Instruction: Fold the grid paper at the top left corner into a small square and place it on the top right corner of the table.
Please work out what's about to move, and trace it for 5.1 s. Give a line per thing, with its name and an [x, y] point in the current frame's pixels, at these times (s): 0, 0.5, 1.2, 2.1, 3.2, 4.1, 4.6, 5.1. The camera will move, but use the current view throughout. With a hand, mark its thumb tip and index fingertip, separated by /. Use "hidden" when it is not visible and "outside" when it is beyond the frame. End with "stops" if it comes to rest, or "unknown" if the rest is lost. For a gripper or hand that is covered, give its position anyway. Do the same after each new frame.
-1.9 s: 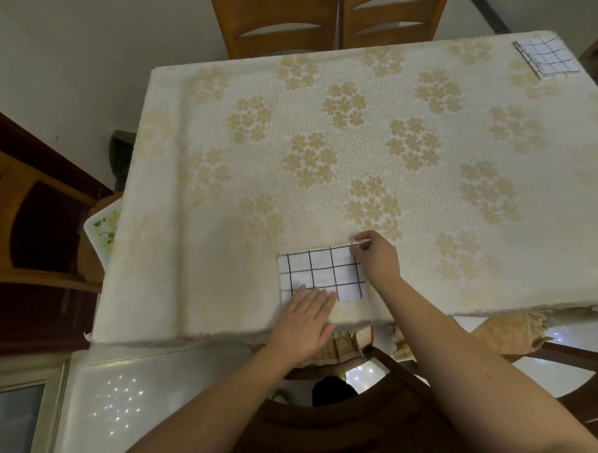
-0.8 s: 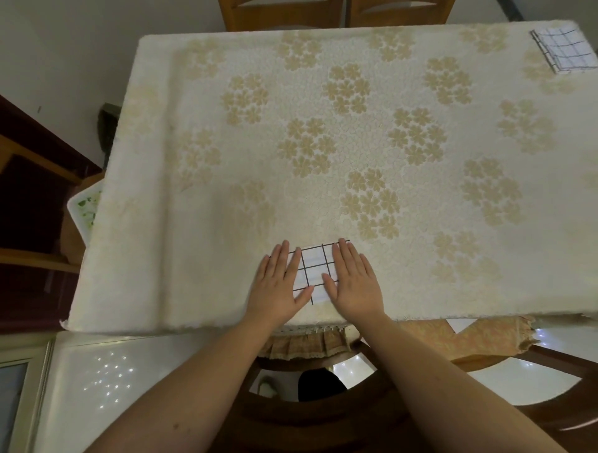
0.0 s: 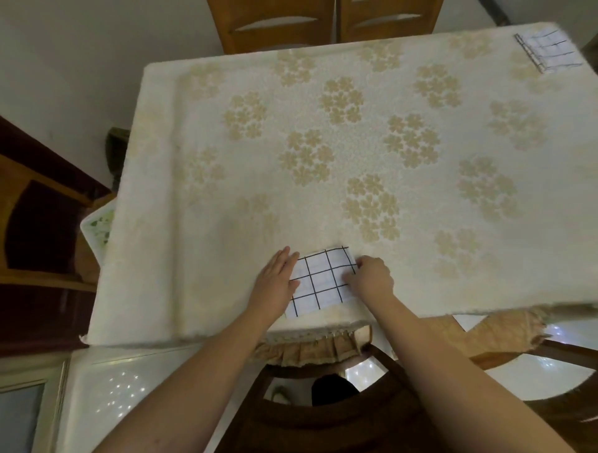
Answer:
folded white grid paper: [320, 281] [320, 286] [319, 330] outside outside outside outside outside
left hand: [296, 277]/[294, 250] [284, 288]/[273, 260] [274, 317]/[276, 311] outside outside outside outside outside
right hand: [346, 275]/[352, 276] [349, 278]/[360, 285] [365, 338]/[366, 351] outside outside outside outside outside

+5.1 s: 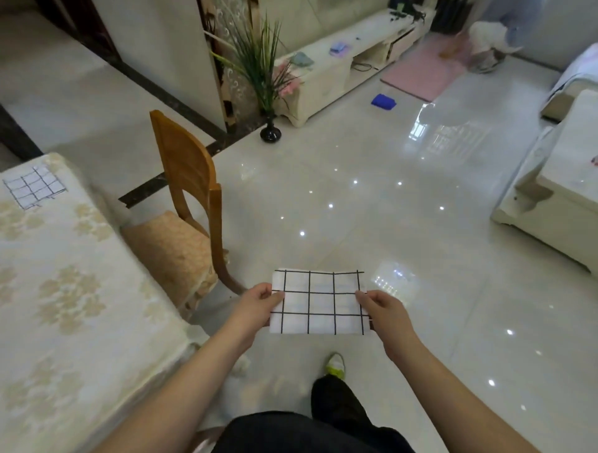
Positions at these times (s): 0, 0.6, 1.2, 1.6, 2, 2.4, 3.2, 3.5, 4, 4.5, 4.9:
folded white grid paper: [320, 302] [320, 204] [265, 143] [253, 116] [230, 86] [181, 76] [102, 77] [78, 88] [42, 128] [31, 172] [32, 181]
left hand: [283, 294]/[282, 299] [290, 200]/[292, 204] [238, 142]/[240, 147] [227, 118]/[228, 120] [206, 87]/[210, 90] [159, 76]/[162, 82] [86, 82]/[92, 86] [70, 98]/[75, 99] [36, 139]/[41, 143] [33, 187]/[38, 191] [36, 198]/[38, 204]
right hand: [357, 293]/[360, 308] [349, 194]/[349, 201] [290, 132]/[291, 138] [272, 105]/[274, 111] [245, 78]/[248, 81] [194, 67]/[194, 70] [108, 67]/[110, 70] [75, 77]/[79, 81] [29, 115]/[34, 118] [17, 158]/[20, 159] [19, 170]/[16, 165]

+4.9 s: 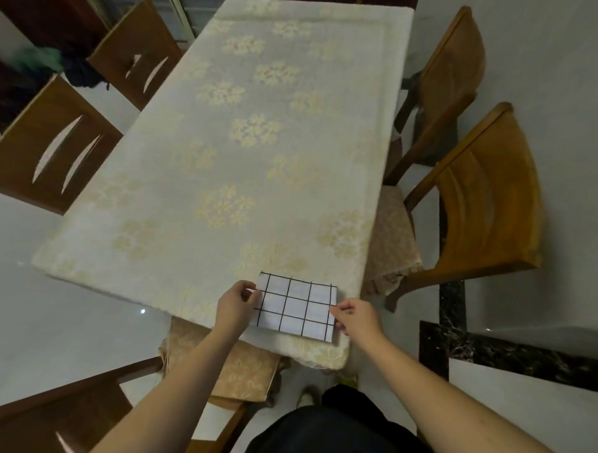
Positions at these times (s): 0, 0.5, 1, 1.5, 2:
left hand: [258, 291]/[255, 288] [258, 292]/[255, 280] [286, 304]/[284, 279] [287, 304]/[278, 274] [293, 303]/[288, 275]
right hand: [330, 310]/[334, 313] [334, 299]/[337, 305] [295, 313]/[306, 283] [301, 314]/[321, 282] [315, 311]/[322, 288]

